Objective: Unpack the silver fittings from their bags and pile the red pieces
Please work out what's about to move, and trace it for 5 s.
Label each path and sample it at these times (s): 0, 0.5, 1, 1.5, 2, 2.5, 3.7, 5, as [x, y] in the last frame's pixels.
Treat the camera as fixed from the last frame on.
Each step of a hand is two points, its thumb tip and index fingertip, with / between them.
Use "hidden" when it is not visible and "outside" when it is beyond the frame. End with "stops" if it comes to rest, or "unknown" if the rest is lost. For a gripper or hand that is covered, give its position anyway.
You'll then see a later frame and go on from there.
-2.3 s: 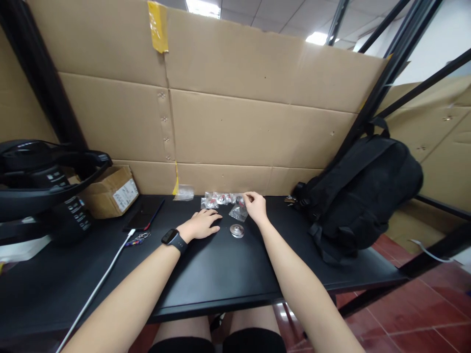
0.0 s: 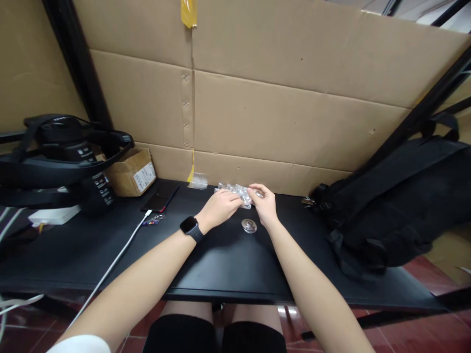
clear plastic bag: [243, 196] [210, 172] [199, 179] stops
round silver fitting: [259, 194] [256, 200] [258, 202] [259, 198] [241, 206] [254, 216] [249, 225] [249, 226]
round silver fitting: [246, 200] [246, 200] [246, 200] [246, 200] [246, 200] [246, 200] [246, 200] [240, 213]
small red piece: hidden hidden [256, 202] [255, 199] [243, 205] [211, 203] [207, 210] hidden
left hand: [239, 205]/[243, 208] [210, 184]/[216, 184] [196, 193]/[203, 185] [204, 191]/[208, 189] [243, 210]/[243, 209] [208, 203]/[207, 204] [206, 209]/[208, 207] [221, 212]/[224, 214]
right hand: [248, 191]/[249, 187] [253, 192]/[254, 188] [252, 206]/[252, 197] [255, 199]/[253, 198] [243, 207]/[239, 198] [253, 211]/[251, 209] [246, 221]/[244, 210] [238, 212]/[238, 213]

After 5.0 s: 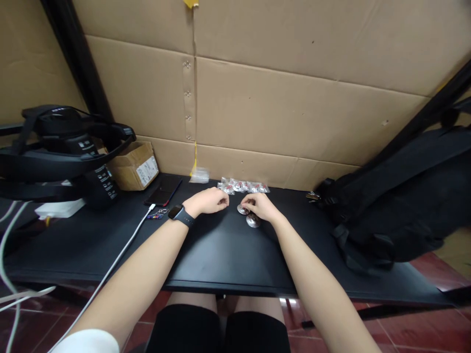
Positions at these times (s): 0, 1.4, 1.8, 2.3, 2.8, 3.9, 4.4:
clear plastic bag: [225, 187] [225, 187] [226, 189] [236, 198] [243, 195] [248, 194] [249, 190]
round silver fitting: [243, 208] [256, 212] [252, 219] stops
small red piece: [244, 207] [212, 202] hidden hidden hidden hidden hidden
left hand: [225, 206]/[227, 208] [208, 199]/[210, 201] [219, 198]/[223, 189] [229, 204]/[238, 195] [239, 208]/[246, 203] [234, 211]/[240, 206] [237, 200]/[248, 190]
right hand: [241, 206]/[241, 208] [256, 220]/[254, 211] [253, 228]/[248, 215] [244, 207]/[240, 196] [249, 192]/[246, 193] [261, 184]/[258, 186] [263, 181]/[261, 181]

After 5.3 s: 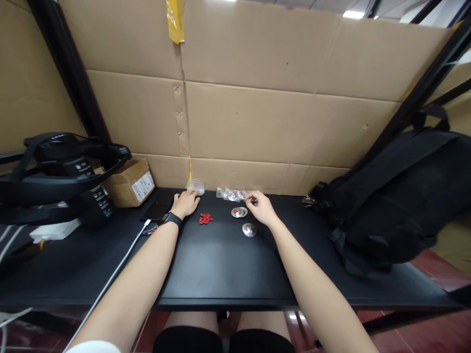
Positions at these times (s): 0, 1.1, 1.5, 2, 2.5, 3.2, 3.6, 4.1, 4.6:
round silver fitting: [237, 212] [243, 209] [239, 205] [240, 207] [248, 228] [249, 232] [249, 232] [249, 232] hidden
round silver fitting: [242, 212] [242, 212] [242, 212] [242, 212] [242, 212] [234, 215] [231, 217] [233, 223] [249, 229]
small red piece: hidden [242, 208] [231, 206] [220, 206] [205, 217] hidden hidden hidden hidden
small red piece: hidden hidden hidden hidden hidden [236, 220] [230, 225] [218, 212] [207, 216]
left hand: [199, 198]/[200, 194] [200, 198]/[202, 191] [230, 207]/[231, 206] [215, 209]/[215, 210] [200, 217]/[203, 217] [225, 209]/[227, 209] [229, 220]/[231, 216] [217, 208]/[219, 205] [205, 216]/[206, 212]
right hand: [247, 202]/[245, 201] [239, 216]/[238, 207] [230, 210]/[233, 201] [237, 216]/[235, 205] [250, 238]/[244, 227] [237, 214]/[235, 215] [231, 220]/[230, 218] [236, 219]/[233, 220] [246, 223]/[244, 221]

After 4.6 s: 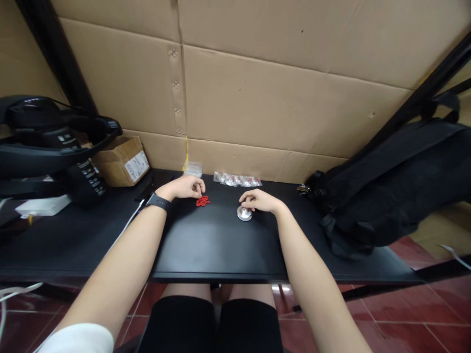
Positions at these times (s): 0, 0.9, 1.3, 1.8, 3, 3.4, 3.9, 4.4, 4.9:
clear plastic bag: [252, 181] [250, 192] [250, 191] [252, 185] [229, 181] [191, 169] stops
left hand: [201, 198]/[202, 194] [202, 194]/[204, 194] [205, 194]/[205, 195] [205, 194]/[207, 196] [222, 189]/[226, 192] [185, 179]/[189, 179] [192, 179]/[196, 173] [193, 182]/[198, 179] [203, 181]/[207, 175]
right hand: [242, 207]/[240, 205] [251, 197]/[247, 190] [252, 197]/[248, 192] [259, 175]/[254, 180] [240, 183]/[243, 179] [246, 185]/[244, 185] [246, 185]/[244, 185] [248, 196]/[245, 191] [243, 195]/[245, 186]

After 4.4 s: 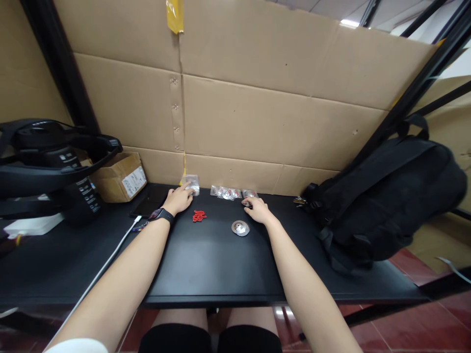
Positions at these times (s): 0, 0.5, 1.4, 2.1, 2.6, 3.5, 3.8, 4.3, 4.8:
round silver fitting: [247, 204] [247, 203] [236, 225] [248, 227] [249, 226] [249, 226] [249, 226] hidden hidden
round silver fitting: hidden hidden hidden hidden [250, 209] [231, 204] [235, 206] [249, 223] [250, 225]
small red piece: hidden [247, 203] [202, 209] [201, 212] hidden hidden hidden hidden hidden
small red piece: hidden hidden hidden hidden hidden [229, 206] [230, 206] [199, 212] [199, 213]
left hand: [191, 196]/[196, 193] [200, 195]/[205, 189] [200, 207]/[197, 211] [194, 212]/[195, 215] [193, 214]/[195, 215] [229, 207]/[230, 207] [229, 208]/[227, 210] [197, 215]/[197, 213] [199, 209]/[199, 209]
right hand: [246, 209]/[243, 205] [240, 209]/[243, 199] [237, 235]/[234, 224] [252, 237]/[246, 224] [249, 222]/[246, 213] [228, 214]/[227, 198] [228, 215]/[227, 201] [252, 233]/[246, 220] [250, 204]/[251, 189]

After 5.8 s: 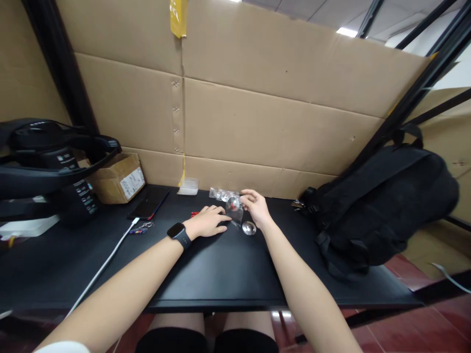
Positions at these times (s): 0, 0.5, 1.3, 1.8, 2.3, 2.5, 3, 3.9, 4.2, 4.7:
clear plastic bag: [235, 209] [238, 211] [232, 206] [233, 205] [232, 201] [229, 197] [193, 185] stops
round silver fitting: [234, 205] [236, 216] [233, 215] [234, 213] [233, 212] [233, 212] [234, 215] [232, 213] [233, 215] [234, 208]
small red piece: [233, 207] [236, 218] hidden hidden hidden hidden hidden [236, 214] [236, 215] [237, 208]
left hand: [227, 230]/[233, 222] [226, 232]/[232, 222] [226, 206]/[222, 193] [227, 208]/[229, 204] [224, 205]/[225, 190] [227, 217]/[234, 205] [191, 191]/[193, 193] [192, 197]/[194, 194] [191, 198]/[192, 195] [190, 199]/[193, 191]
right hand: [241, 198]/[241, 195] [249, 197]/[247, 200] [235, 207]/[240, 192] [237, 206]/[237, 197] [234, 207]/[236, 189] [233, 206]/[236, 190] [233, 205]/[231, 201] [233, 219]/[229, 216] [233, 221]/[230, 216] [232, 214]/[230, 204]

